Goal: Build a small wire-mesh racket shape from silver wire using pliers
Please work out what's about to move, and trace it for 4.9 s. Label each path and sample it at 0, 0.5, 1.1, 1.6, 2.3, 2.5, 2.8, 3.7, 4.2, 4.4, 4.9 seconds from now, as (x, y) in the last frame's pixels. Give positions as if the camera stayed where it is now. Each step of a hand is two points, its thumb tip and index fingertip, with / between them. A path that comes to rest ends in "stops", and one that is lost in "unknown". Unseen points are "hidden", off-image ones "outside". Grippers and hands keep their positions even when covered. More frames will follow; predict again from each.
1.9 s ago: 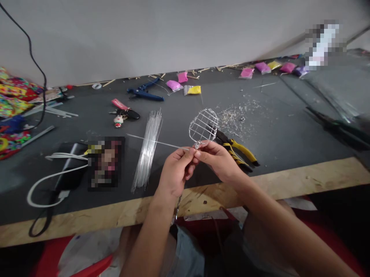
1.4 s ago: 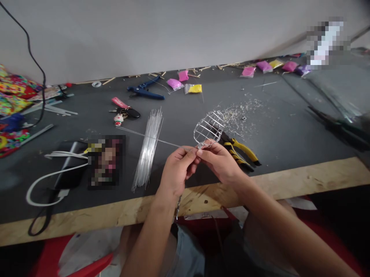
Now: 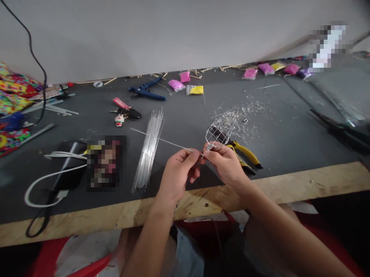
silver wire-mesh racket with long wire tails: (216, 137) (213, 137) (212, 132) (206, 130) (206, 138) (208, 137) (208, 137) (199, 160) (210, 148) (210, 147) (213, 141)
right hand: (203, 153)/(206, 157) (203, 157)/(202, 156) (202, 150)/(205, 155) (203, 156)/(195, 144) (200, 158)/(195, 153) (201, 158)/(197, 155) (201, 157)/(197, 155) (201, 159)/(198, 164) (202, 160)/(201, 167) (202, 158)/(200, 165) (202, 158)/(198, 156)

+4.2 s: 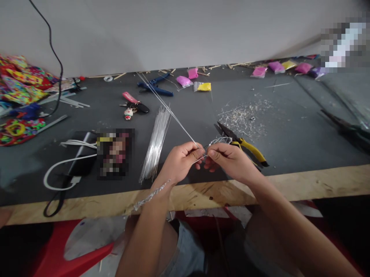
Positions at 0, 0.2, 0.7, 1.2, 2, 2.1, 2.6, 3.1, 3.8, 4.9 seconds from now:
silver wire-mesh racket with long wire tails: (217, 142) (218, 141) (220, 135) (221, 134) (221, 134) (221, 134) (211, 144) (210, 131) (213, 130) (206, 132)
left hand: (206, 150)/(205, 157) (206, 148)/(207, 154) (204, 145)/(204, 151) (206, 145)/(206, 152) (208, 151)/(208, 158) (207, 152)/(207, 159) (201, 145)/(202, 150) (195, 145)/(195, 149) (202, 142)/(202, 146) (201, 142)/(198, 147)
right hand: (209, 153)/(207, 160) (209, 151)/(207, 158) (209, 151)/(205, 149) (210, 150)/(206, 153) (209, 153)/(206, 158) (209, 153)/(207, 159) (212, 148)/(206, 139) (242, 154)/(244, 143) (196, 186)/(182, 173) (211, 181)/(203, 181)

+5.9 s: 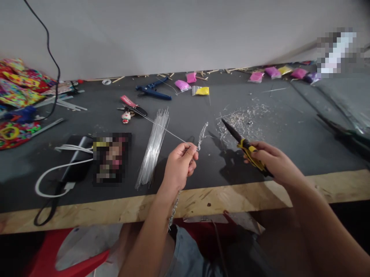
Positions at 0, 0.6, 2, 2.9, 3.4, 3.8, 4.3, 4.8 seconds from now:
silver wire-mesh racket with long wire tails: (202, 135) (213, 133) (212, 130) (221, 133) (222, 133) (221, 134) (221, 136) (230, 140)
yellow and black long-nose pliers: (246, 148) (243, 139) (240, 131) (225, 133) stops
left hand: (197, 147)/(195, 152) (205, 151)/(206, 156) (205, 151)/(206, 157) (213, 157)/(215, 160) (213, 158)/(215, 162) (212, 155)/(212, 159) (209, 155)/(210, 160) (216, 159)/(218, 163)
right hand: (249, 153)/(246, 149) (236, 154)/(239, 151) (238, 139)/(236, 135) (231, 141)/(223, 133) (223, 143)/(220, 139) (221, 145)/(218, 137) (220, 148)/(217, 137) (223, 148)/(220, 141)

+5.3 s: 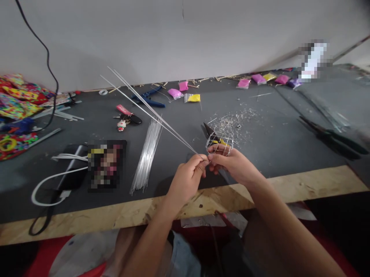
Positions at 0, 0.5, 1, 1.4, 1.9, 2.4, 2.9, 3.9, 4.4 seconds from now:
silver wire-mesh racket with long wire tails: (219, 144) (218, 144) (216, 142) (203, 139) (199, 136) (197, 138) (196, 137) (199, 135) (191, 109)
yellow and black long-nose pliers: (213, 138) (213, 138) (213, 138) (213, 138) (213, 138) (213, 138) (213, 138) (219, 146) (228, 154)
left hand: (205, 162)/(210, 166) (204, 169)/(210, 167) (205, 166)/(208, 163) (193, 159)/(193, 156) (187, 157)/(187, 150) (182, 154)/(179, 150) (185, 153)/(185, 157) (182, 156)/(186, 158) (166, 144)/(170, 145)
right hand: (208, 156)/(208, 152) (212, 164)/(207, 151) (207, 158)/(206, 145) (200, 161)/(197, 160) (206, 167)/(203, 173) (204, 164)/(199, 170) (195, 173)/(192, 181) (216, 156)/(222, 145) (234, 159)/(226, 157)

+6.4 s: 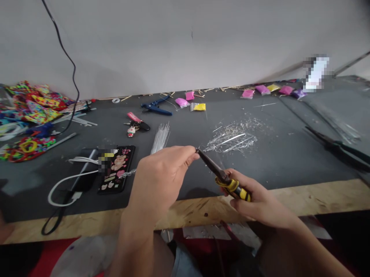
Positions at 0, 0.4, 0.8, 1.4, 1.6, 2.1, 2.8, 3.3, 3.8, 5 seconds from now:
silver wire-mesh racket with long wire tails: (228, 142) (229, 140) (229, 149) (227, 135) (227, 137) (230, 143) (230, 142) (225, 136) (227, 139) (218, 137)
yellow and black long-nose pliers: (227, 181) (227, 181) (226, 181) (226, 178) (225, 179) (224, 178) (223, 175) (223, 173) (221, 175) (217, 173)
left hand: (192, 158)/(196, 161) (192, 159)/(193, 161) (192, 160)/(194, 162) (195, 160)/(197, 159) (195, 161)/(196, 160) (198, 160)/(198, 161) (198, 158)/(200, 159) (199, 160)/(198, 164) (197, 161)/(198, 171) (195, 161)/(198, 170)
right hand: (236, 202)/(220, 187) (233, 200)/(221, 191) (234, 199)/(221, 190) (230, 193)/(220, 186) (230, 194)/(218, 185) (228, 195)/(213, 177) (225, 190)/(214, 175) (225, 187)/(219, 184) (223, 191)/(213, 179) (218, 190)/(213, 185)

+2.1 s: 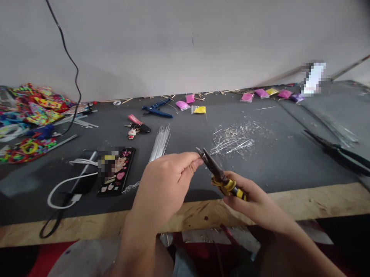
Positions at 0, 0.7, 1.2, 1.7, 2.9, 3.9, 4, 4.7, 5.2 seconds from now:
silver wire-mesh racket with long wire tails: (230, 146) (230, 145) (225, 140) (227, 143) (218, 140) (227, 130) (227, 130) (222, 129) (212, 131)
yellow and black long-nose pliers: (224, 181) (223, 178) (223, 176) (221, 178) (218, 176) (225, 160) (226, 160) (221, 159) (214, 165)
left hand: (199, 163)/(199, 164) (199, 161)/(201, 162) (200, 163)/(199, 167) (198, 164)/(199, 174) (196, 164)/(198, 173) (190, 175)/(195, 171) (198, 181)/(203, 179) (200, 165)/(198, 159) (197, 162)/(210, 170)
right hand: (228, 198)/(214, 180) (226, 193)/(214, 178) (225, 190)/(219, 187) (223, 194)/(213, 182) (219, 193)/(213, 188) (225, 177)/(220, 171) (225, 175)/(220, 170) (223, 175)/(216, 169) (217, 180)/(206, 170)

